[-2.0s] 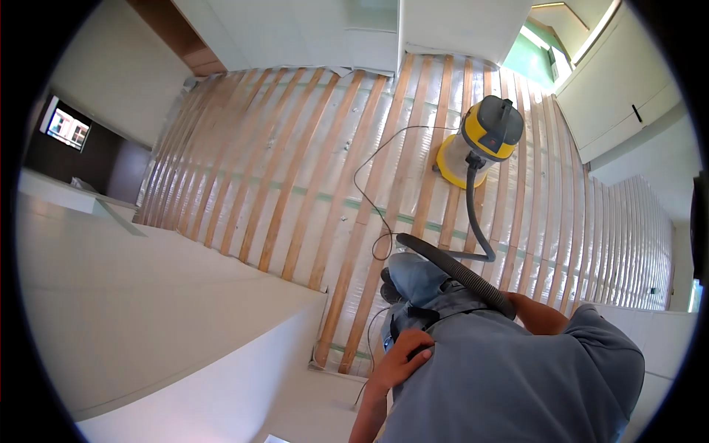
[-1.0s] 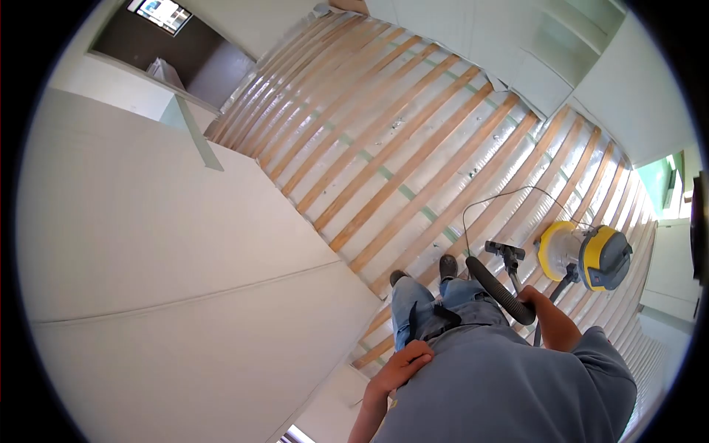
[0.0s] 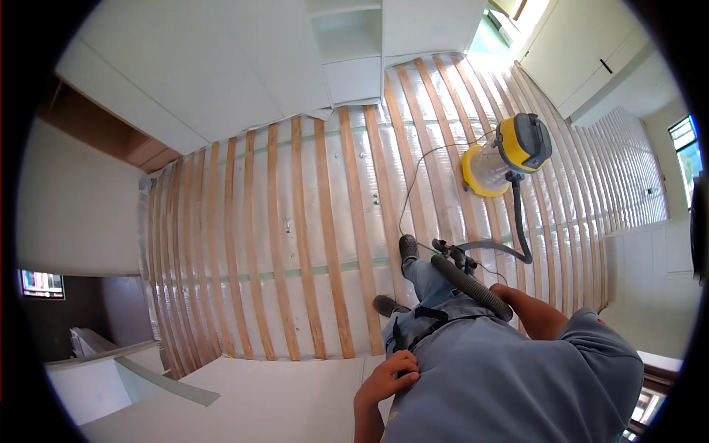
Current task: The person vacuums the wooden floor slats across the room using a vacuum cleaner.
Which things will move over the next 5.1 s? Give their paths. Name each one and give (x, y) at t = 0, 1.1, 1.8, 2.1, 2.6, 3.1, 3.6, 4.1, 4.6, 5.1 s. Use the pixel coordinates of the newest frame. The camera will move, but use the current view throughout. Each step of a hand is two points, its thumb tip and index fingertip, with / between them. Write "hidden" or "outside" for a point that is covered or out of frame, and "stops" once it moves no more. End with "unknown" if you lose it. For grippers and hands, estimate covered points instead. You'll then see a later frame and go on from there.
metal vacuum wand with floor nozzle: hidden (472, 175) (437, 118) (435, 142) (420, 105) (438, 117) (447, 143) (433, 102) (428, 92) (417, 70)
grey ribbed vacuum hose: hidden (453, 201) (421, 143) (406, 163) (399, 129) (419, 140) (421, 155) (408, 116) (410, 104) (396, 75)
left hand: (418, 378)/(417, 373) (422, 154)/(418, 162) (388, 158)/(373, 156) (397, 162)/(381, 159) (407, 164)/(391, 160) (409, 164)/(392, 161) (408, 161)/(392, 157) (420, 132)/(406, 126) (406, 98)/(396, 93) (400, 81)/(392, 80)

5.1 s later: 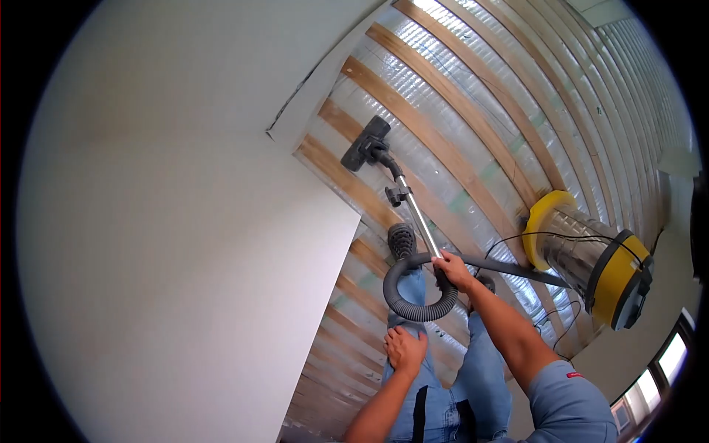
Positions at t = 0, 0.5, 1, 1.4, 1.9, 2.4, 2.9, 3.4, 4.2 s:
metal vacuum wand with floor nozzle: (402, 189) (398, 170) (333, 122) (372, 159) (372, 170) (327, 137) (396, 177) (500, 236) (433, 124)
grey ribbed vacuum hose: (393, 297) (394, 273) (336, 227) (366, 267) (375, 270) (351, 262) (386, 272) (435, 323) (441, 313)
right hand: (434, 259)/(432, 261) (442, 232)/(442, 238) (369, 168)/(374, 175) (415, 218)/(416, 223) (424, 230)/(425, 236) (368, 187)/(373, 191) (444, 237)/(446, 236) (528, 300)/(533, 307) (470, 177)/(481, 199)

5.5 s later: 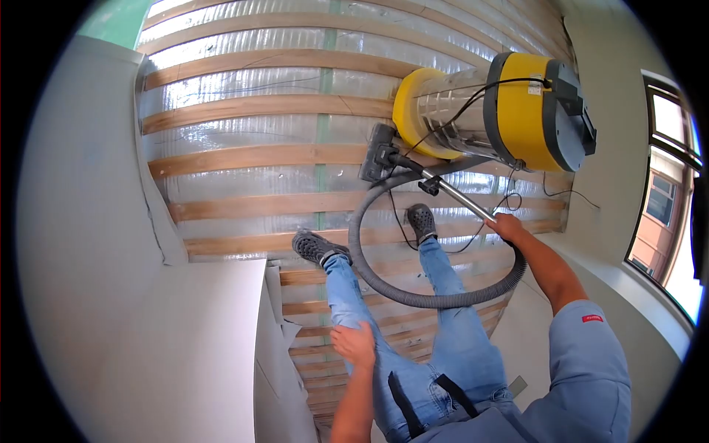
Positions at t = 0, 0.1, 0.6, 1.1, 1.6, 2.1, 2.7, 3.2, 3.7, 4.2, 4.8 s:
yellow and steel vacuum canister: (496, 113) (496, 113) (496, 113) (494, 100) (474, 96) (437, 145) (404, 318) (414, 356) (447, 348) (451, 352) (452, 355)
metal vacuum wand with floor nozzle: (434, 182) (435, 181) (476, 189) (538, 285) (534, 310) (540, 299) (559, 261) (561, 264) (567, 277) (528, 246) (479, 228)
grey ribbed vacuum hose: (366, 272) (371, 271) (446, 258) (521, 301) (499, 265) (503, 254) (489, 271) (480, 278) (495, 316) (488, 327) (469, 300)
left hand: (358, 324)/(342, 331) (369, 323)/(352, 330) (405, 316)/(386, 322) (613, 161)/(624, 139) (591, 136)/(592, 117) (553, 225)/(550, 206) (505, 367)/(500, 372) (461, 401)/(458, 403) (476, 395)/(476, 395) (487, 387)/(480, 394) (549, 293)/(535, 309)
right hand: (485, 221)/(495, 223) (485, 227)/(494, 217) (504, 227)/(502, 217) (560, 319)/(558, 310) (536, 360)/(532, 355) (549, 343)/(545, 339) (573, 304)/(573, 300) (581, 292)/(581, 288) (594, 299)/(594, 293) (570, 256)/(564, 242) (513, 241)/(510, 229)

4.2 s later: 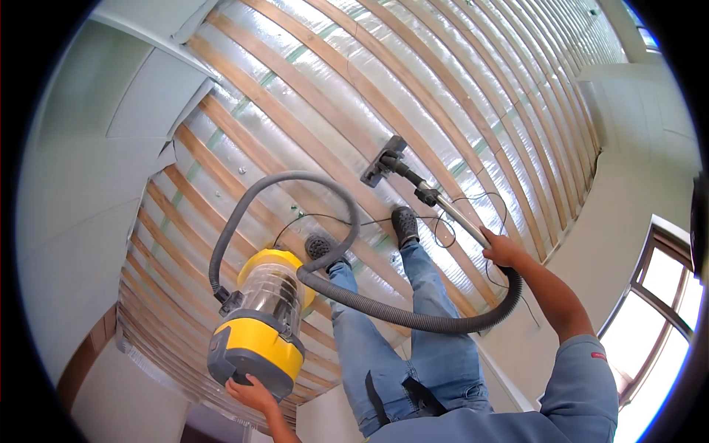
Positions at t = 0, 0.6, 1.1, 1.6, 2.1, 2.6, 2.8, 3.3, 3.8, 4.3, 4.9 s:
metal vacuum wand with floor nozzle: (429, 195) (382, 147) (367, 134) (441, 213) (388, 176) (379, 202) (359, 181) (276, 115) (354, 179) (408, 243) (449, 254)
grey ribbed vacuum hose: (312, 280) (315, 224) (310, 222) (335, 253) (311, 278) (322, 231) (300, 264) (253, 193) (294, 275) (331, 266) (368, 280)
left hand: (252, 376)/(235, 375) (431, 331)/(398, 345) (422, 326)/(399, 339) (413, 328)/(392, 339) (411, 329)/(392, 340) (409, 327)/(390, 338) (408, 326)/(389, 337) (410, 326)/(391, 338) (404, 328)/(386, 338) (386, 341)/(370, 340) (401, 343)/(382, 347)
right hand: (487, 253)/(485, 229) (414, 197)/(418, 184) (411, 176)/(410, 162) (482, 257)/(482, 238) (432, 231)/(431, 211) (423, 253)/(422, 233) (403, 231)/(404, 210) (306, 150)/(310, 143) (405, 224)/(401, 200) (437, 295)/(441, 278) (465, 310)/(468, 297)

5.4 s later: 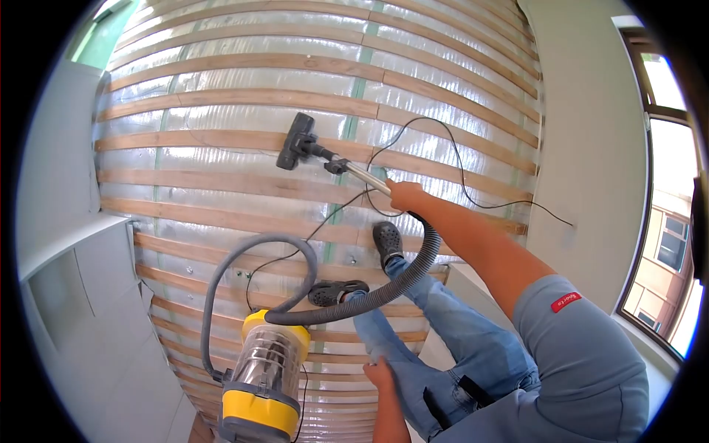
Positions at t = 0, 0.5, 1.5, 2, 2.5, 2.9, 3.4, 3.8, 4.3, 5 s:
metal vacuum wand with floor nozzle: (339, 165) (412, 184) (341, 89) (414, 92) (452, 88) (411, 53) (386, 41) (335, 29) (214, 33) (271, 19)
grey ribbed vacuum hose: (310, 317) (350, 304) (335, 265) (406, 214) (451, 195) (449, 183) (414, 152) (334, 101) (270, 74) (226, 123)
left hand: (386, 353)/(369, 362) (393, 307)/(393, 281) (443, 199)/(421, 198) (523, 152)/(504, 152) (557, 149)/(539, 145) (532, 125)/(513, 121) (493, 90)/(471, 82) (421, 51)/(401, 44) (303, 22)/(287, 39) (291, 6)/(275, 24)
right hand: (393, 200)/(388, 184) (469, 232)/(464, 216) (406, 105)/(397, 92) (482, 111)/(469, 98) (525, 109)/(511, 97) (473, 73)/(464, 63) (446, 56)/(440, 50) (393, 34)/(389, 30) (251, 33)/(253, 30) (325, 3)/(328, 3)

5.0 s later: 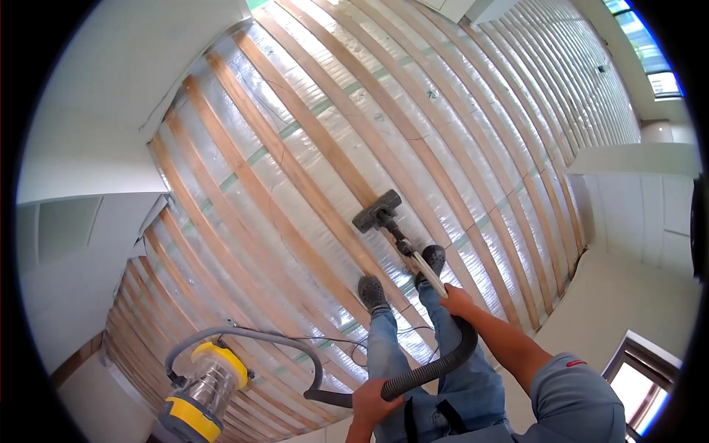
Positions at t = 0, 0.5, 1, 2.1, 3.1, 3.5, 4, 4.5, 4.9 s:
metal vacuum wand with floor nozzle: (405, 247) (413, 176) (428, 177) (315, 50) outside outside outside outside outside
grey ribbed vacuum hose: (327, 396) (356, 367) (381, 299) (284, 160) (258, 17) (255, 8) outside outside outside
left hand: (403, 395)/(390, 382) (441, 334)/(426, 325) (483, 278)/(466, 272) (335, 117)/(313, 123) outside/(285, 1) outside outside outside outside
right hand: (441, 300)/(446, 289) (446, 227)/(450, 217) (467, 221)/(471, 212) (337, 73)/(344, 77) (281, 3)/(286, 4) outside outside outside outside

